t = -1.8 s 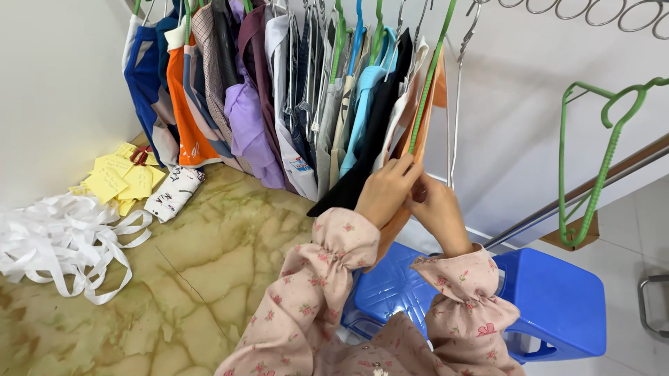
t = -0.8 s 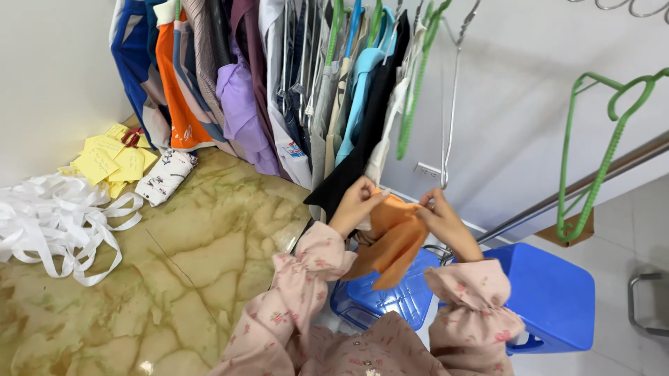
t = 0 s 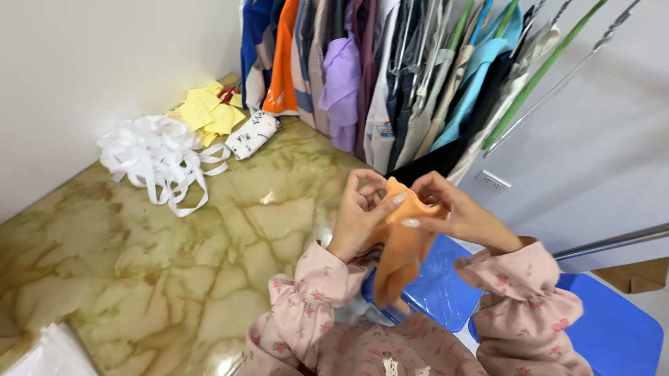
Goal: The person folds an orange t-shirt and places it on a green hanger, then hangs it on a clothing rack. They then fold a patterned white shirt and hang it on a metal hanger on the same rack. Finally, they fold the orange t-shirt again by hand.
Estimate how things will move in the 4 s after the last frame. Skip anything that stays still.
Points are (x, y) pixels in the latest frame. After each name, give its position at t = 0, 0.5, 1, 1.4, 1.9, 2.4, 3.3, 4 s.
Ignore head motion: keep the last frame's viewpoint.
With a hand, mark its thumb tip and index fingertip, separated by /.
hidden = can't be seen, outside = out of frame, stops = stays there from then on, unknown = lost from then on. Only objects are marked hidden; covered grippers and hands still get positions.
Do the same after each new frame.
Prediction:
light orange t-shirt: (403, 235) (356, 273) (357, 292) (318, 316) (320, 282) (321, 331) (324, 339) (308, 328)
left hand: (401, 199)/(378, 180) (343, 243)/(327, 210) (310, 302)/(306, 290) (237, 317)/(214, 322) (263, 257)/(264, 256) (328, 297)/(334, 303) (319, 325)/(305, 285) (304, 306)/(294, 292)
right hand: (411, 224)/(410, 194) (355, 239)/(355, 244) (395, 231)/(373, 238) (406, 269)/(418, 268) (358, 245)/(361, 241) (327, 267)/(343, 295) (335, 299)/(328, 296) (350, 282)/(356, 263)

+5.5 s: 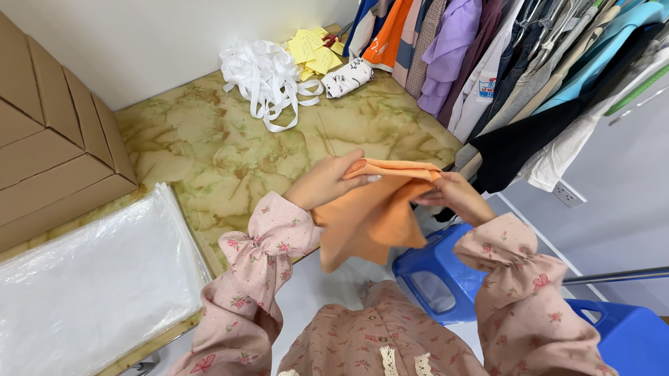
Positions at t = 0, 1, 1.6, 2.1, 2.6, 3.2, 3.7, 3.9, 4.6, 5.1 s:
light orange t-shirt: (374, 211) (403, 228) (382, 221) (377, 198) (350, 210) (393, 206) (402, 221) (399, 223) (409, 208) (394, 220)
left hand: (373, 183)/(357, 170) (411, 198)/(416, 157) (368, 164)/(375, 164) (336, 180)/(334, 183) (322, 178)/(306, 170) (358, 214)/(347, 189) (362, 175)/(347, 173) (353, 168)/(338, 176) (362, 177)/(345, 178) (354, 182)/(350, 177)
right hand: (430, 182)/(417, 185) (424, 173)/(420, 174) (419, 183)/(391, 206) (428, 166)/(443, 147) (394, 200)/(395, 193) (441, 177)/(435, 186) (449, 181)/(448, 172) (439, 201)/(449, 169) (458, 194)/(476, 184) (433, 201)/(438, 197)

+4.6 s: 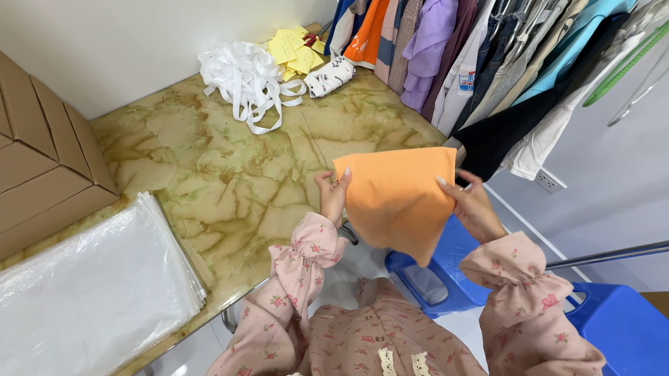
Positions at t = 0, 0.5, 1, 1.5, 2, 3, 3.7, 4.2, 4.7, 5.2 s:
light orange t-shirt: (397, 198) (383, 211) (387, 204) (390, 213) (375, 201) (362, 213) (385, 210) (392, 210) (398, 202) (378, 207)
left hand: (350, 171)/(333, 173) (342, 176)/(338, 172) (354, 209)/(350, 179) (349, 186)/(335, 169) (351, 175)/(332, 153) (337, 167)/(327, 156) (344, 208)/(332, 169) (365, 213)/(341, 165) (362, 197)/(345, 167) (341, 172)/(338, 175)
right hand: (443, 182)/(460, 171) (420, 190)/(425, 186) (423, 196)/(427, 186) (449, 172)/(447, 173) (441, 180)/(437, 190) (405, 192)/(412, 178) (412, 175)/(409, 178) (435, 173)/(438, 162) (443, 165)/(444, 160) (420, 191)/(429, 157)

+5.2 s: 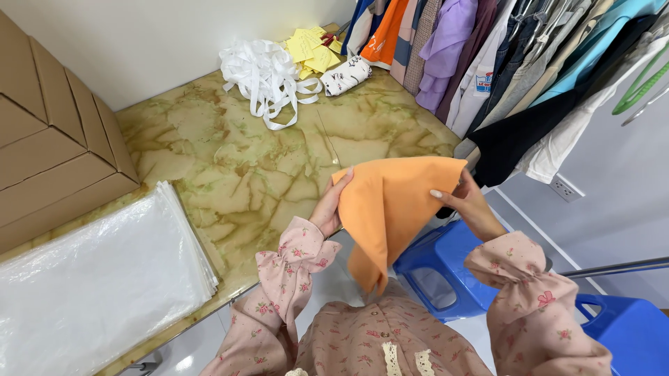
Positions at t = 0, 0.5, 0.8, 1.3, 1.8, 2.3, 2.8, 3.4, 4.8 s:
light orange t-shirt: (389, 207) (392, 195) (384, 206) (385, 195) (379, 202) (380, 212) (380, 207) (368, 201) (378, 195)
left hand: (353, 171)/(350, 173) (357, 187)/(342, 156) (348, 176)/(332, 159) (353, 178)/(342, 163) (337, 169)/(344, 183) (331, 176)/(339, 193) (351, 185)/(332, 161) (343, 162)/(324, 164) (336, 176)/(327, 176)
right hand: (432, 192)/(442, 159) (438, 171)/(431, 170) (425, 169)/(416, 173) (433, 157)/(425, 165) (436, 172)/(426, 166) (415, 198)/(421, 167) (421, 165)/(410, 175) (413, 179)/(419, 155) (419, 179)/(418, 170)

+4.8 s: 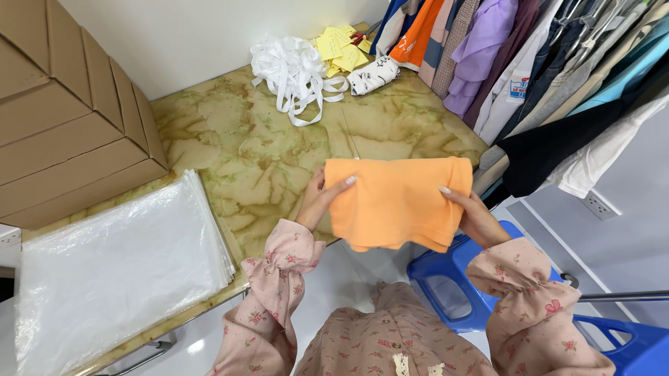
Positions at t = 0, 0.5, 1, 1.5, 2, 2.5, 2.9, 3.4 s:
light orange t-shirt: (396, 203) (385, 199) (372, 212) (380, 205) (382, 194) (370, 169) (373, 152) (397, 155)
left hand: (355, 181)/(346, 180) (345, 172)/(329, 157) (318, 182)/(320, 182) (348, 220)/(333, 173) (345, 197)/(319, 163) (359, 157)/(350, 166) (379, 156)/(356, 151) (400, 158)/(380, 148)
right hand: (440, 189)/(439, 180) (438, 187)/(446, 188) (429, 187)/(436, 196) (423, 190)/(419, 186) (429, 185)/(424, 175) (404, 175)/(405, 160) (405, 149)/(401, 139) (399, 133)/(389, 139)

